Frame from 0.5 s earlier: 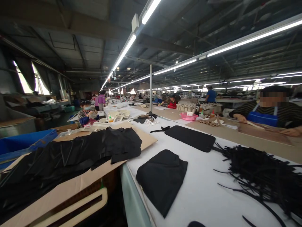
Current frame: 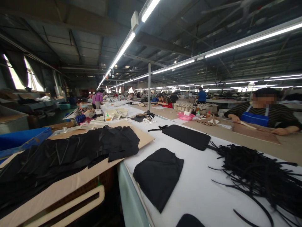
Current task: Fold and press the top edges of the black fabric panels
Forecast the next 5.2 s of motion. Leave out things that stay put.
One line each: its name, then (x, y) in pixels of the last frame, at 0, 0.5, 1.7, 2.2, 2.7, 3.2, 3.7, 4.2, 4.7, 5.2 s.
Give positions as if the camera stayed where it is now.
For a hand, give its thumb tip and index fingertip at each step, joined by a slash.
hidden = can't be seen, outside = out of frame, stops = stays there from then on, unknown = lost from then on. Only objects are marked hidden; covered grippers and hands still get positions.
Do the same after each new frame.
black fabric panel with slit: (190, 221) outside outside outside outside outside outside outside outside outside

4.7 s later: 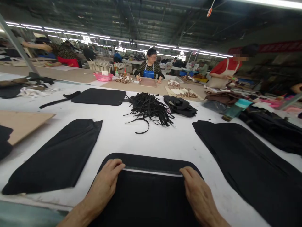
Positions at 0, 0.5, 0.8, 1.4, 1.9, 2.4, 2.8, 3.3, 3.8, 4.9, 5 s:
black fabric panel with slit: (151, 195) (150, 196) (146, 195) (154, 193) (153, 192) (149, 190) (148, 191) (148, 191) (151, 192) (147, 192) (147, 191)
left hand: (118, 172)/(128, 168) (137, 186)/(147, 179) (128, 181)/(136, 181) (124, 170)/(129, 173) (126, 168)/(128, 173) (124, 168)/(128, 169) (127, 166)/(127, 171) (127, 163)/(128, 169) (131, 173)/(141, 169) (115, 172)/(127, 168) (125, 173)/(137, 167)
right hand: (186, 179)/(177, 171) (160, 187)/(153, 180) (160, 181)/(156, 184) (137, 174)/(134, 175) (137, 169)/(137, 172) (157, 170)/(155, 173) (164, 169)/(163, 174) (164, 168)/(162, 171) stops

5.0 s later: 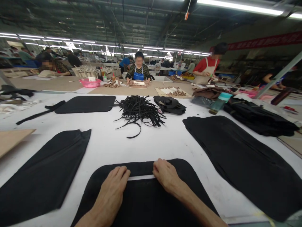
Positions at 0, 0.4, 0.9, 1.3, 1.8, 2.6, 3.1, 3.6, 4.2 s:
black fabric panel with slit: (141, 197) (142, 193) (145, 193) (146, 191) (147, 190) (147, 187) (146, 188) (146, 196) (139, 198)
left hand: (117, 182)/(130, 174) (138, 183)/(147, 175) (136, 184)/(147, 174) (142, 184)/(152, 173) (152, 178)/(164, 171) (155, 178)/(168, 171) (146, 177)/(158, 169) (124, 188)/(136, 177) (129, 204)/(131, 189)
right hand: (157, 167)/(155, 172) (157, 170)/(156, 172) (170, 169)/(170, 173) (171, 169)/(170, 171) (171, 170)/(169, 169) (179, 166)/(177, 166) (173, 170)/(172, 170) (172, 169)/(168, 173) (136, 177)/(134, 181)

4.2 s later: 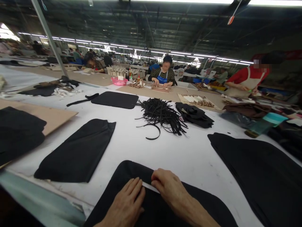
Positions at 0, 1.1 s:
left hand: (143, 204)/(147, 191) (137, 205)/(142, 197)
right hand: (155, 180)/(152, 184) (141, 179)/(140, 178)

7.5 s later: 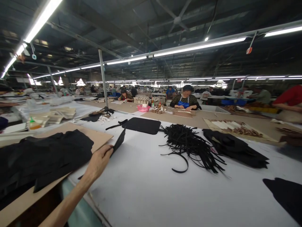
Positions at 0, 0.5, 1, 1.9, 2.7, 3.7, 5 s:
black fabric panel with creases: (116, 145) (143, 178) outside outside outside outside outside

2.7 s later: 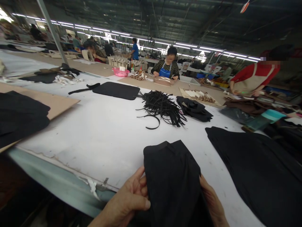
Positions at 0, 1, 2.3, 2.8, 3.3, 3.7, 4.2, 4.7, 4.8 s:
black fabric panel with creases: (174, 184) (162, 178) (161, 177) (156, 180) (156, 182) (161, 181) (159, 183) (159, 174) (160, 172)
left hand: (150, 213)/(154, 161) (147, 164)/(149, 162) (149, 167)/(144, 177) (146, 169)/(145, 171) unknown
right hand: (196, 171)/(189, 160) (184, 172)/(174, 166) (176, 168)/(166, 168) (169, 182)/(166, 175) (171, 178)/(169, 175) (207, 171)/(201, 176) (231, 178)/(226, 186) (208, 160)/(211, 170) (205, 157)/(209, 165)

